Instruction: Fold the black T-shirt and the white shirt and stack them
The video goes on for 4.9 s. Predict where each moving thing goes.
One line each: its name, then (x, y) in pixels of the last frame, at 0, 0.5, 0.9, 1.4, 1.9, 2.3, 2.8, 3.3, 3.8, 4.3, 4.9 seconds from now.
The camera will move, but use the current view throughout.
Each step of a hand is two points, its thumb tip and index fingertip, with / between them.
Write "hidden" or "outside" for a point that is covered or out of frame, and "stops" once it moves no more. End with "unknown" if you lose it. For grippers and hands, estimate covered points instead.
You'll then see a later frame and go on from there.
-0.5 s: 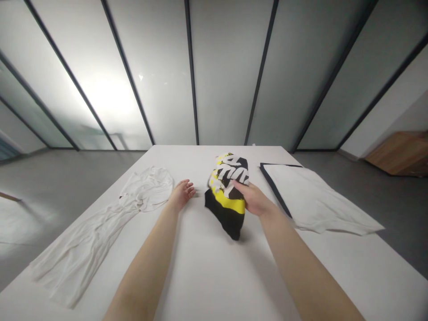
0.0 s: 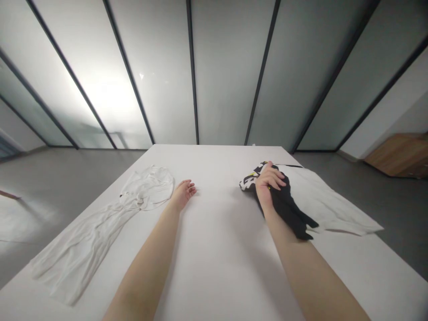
black T-shirt with yellow and white print: (282, 198) (249, 202) (228, 205) (230, 212) (229, 204) (226, 216) (223, 211) (226, 215) (216, 205) (214, 205) (211, 208)
left hand: (192, 181)/(189, 182) (192, 181)/(190, 182) (206, 185)/(203, 188) (219, 196)/(213, 189) (209, 185)/(206, 176) (213, 203)/(212, 202) (199, 183)/(202, 182) (182, 173)/(187, 168) (210, 194)/(206, 189) (199, 199)/(198, 192) (191, 190)/(189, 191)

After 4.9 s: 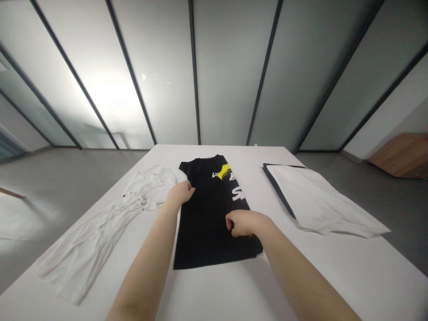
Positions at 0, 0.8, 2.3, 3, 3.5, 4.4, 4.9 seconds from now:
black T-shirt with yellow and white print: (214, 209) (214, 213) (232, 239) (233, 239) (233, 232) (235, 232) (230, 228)
left hand: (195, 191)/(192, 191) (206, 197)/(199, 188) (185, 180)/(187, 180) (187, 177)/(187, 175) (180, 185)/(180, 178) (193, 191)/(191, 190) (186, 186)/(186, 184)
right hand: (238, 237)/(229, 233) (224, 233)/(226, 213) (204, 200)/(207, 191) (196, 191)/(201, 182) unknown

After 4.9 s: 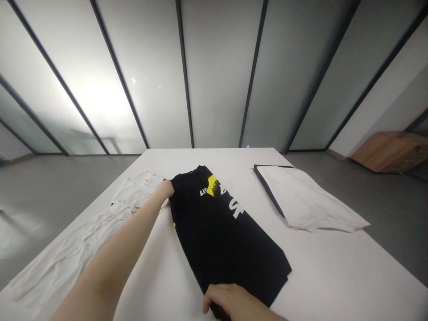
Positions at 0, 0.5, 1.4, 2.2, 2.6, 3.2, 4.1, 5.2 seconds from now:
black T-shirt with yellow and white print: (222, 232) (224, 230) (221, 230) (208, 210) (211, 209) (209, 209) (208, 210) (209, 226)
right hand: outside/(204, 320) (252, 267)/(243, 261) (238, 255)/(230, 240) (223, 269)/(213, 249) (233, 246)/(228, 248) (244, 246)/(232, 246) (234, 249)/(224, 243) (224, 282)/(226, 289)

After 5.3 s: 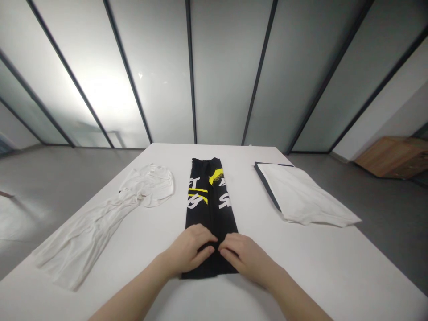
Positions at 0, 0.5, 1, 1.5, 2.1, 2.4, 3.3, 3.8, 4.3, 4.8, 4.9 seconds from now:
black T-shirt with yellow and white print: (210, 212) (211, 232) (212, 234) (212, 232) (212, 226) (212, 226) (214, 218) (217, 219) (218, 219) (213, 199) (213, 200)
left hand: (213, 252)/(218, 248) (210, 249)/(219, 239) (216, 259)/(217, 247) (208, 197)/(209, 191) (203, 171)/(203, 173) (205, 169)/(208, 173) (199, 155)/(203, 159) (202, 197)/(197, 188) (205, 200)/(200, 191) (201, 189)/(200, 183) (200, 197)/(199, 191)
right hand: (222, 251)/(219, 256) (222, 244)/(217, 243) (222, 242)/(217, 243) (223, 199)/(219, 192) (224, 176)/(227, 180) (224, 177)/(225, 180) (228, 159)/(222, 161) (231, 193)/(231, 191) (228, 205)/(226, 199) (227, 197)/(225, 191) (228, 206)/(226, 199)

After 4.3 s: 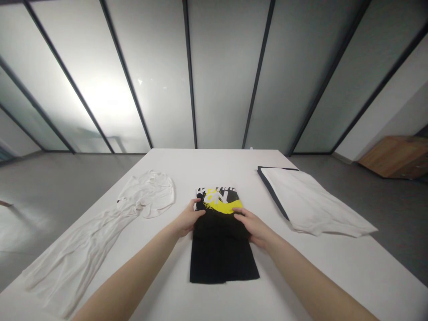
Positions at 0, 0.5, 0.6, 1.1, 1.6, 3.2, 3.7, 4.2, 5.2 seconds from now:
black T-shirt with yellow and white print: (222, 230) (216, 208) (217, 210) (216, 217) (216, 217) (216, 223) (222, 265) (222, 270) (222, 266)
left hand: (208, 210)/(202, 199) (204, 198)/(202, 191) (202, 207)/(201, 199) (198, 223)/(197, 218) (209, 242)/(207, 232) (210, 232)/(206, 246) (220, 233)/(215, 240) (219, 235)/(222, 219) (194, 212)/(194, 211)
right hand: (233, 214)/(231, 208) (231, 206)/(229, 199) (232, 216)/(230, 209) (234, 228)/(232, 222) (229, 234)/(223, 227) (226, 235)/(223, 241) (221, 238)/(224, 245) (226, 230)/(219, 223) (241, 215)/(241, 212)

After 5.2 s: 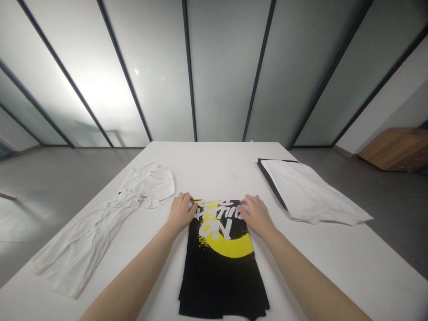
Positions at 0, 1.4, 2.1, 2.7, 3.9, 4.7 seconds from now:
black T-shirt with yellow and white print: (221, 253) (222, 252) (222, 254) (223, 247) (222, 201) (238, 201)
left hand: (194, 203)/(194, 202) (201, 201)/(198, 201) (202, 201)/(204, 199) (203, 202)/(209, 206) (211, 209)/(214, 207) (199, 198)/(205, 201)
right hand: (240, 206)/(240, 203) (238, 209)/(238, 208) (235, 205)/(236, 207) (238, 203)/(230, 209) (251, 192)/(234, 196) (253, 196)/(245, 192)

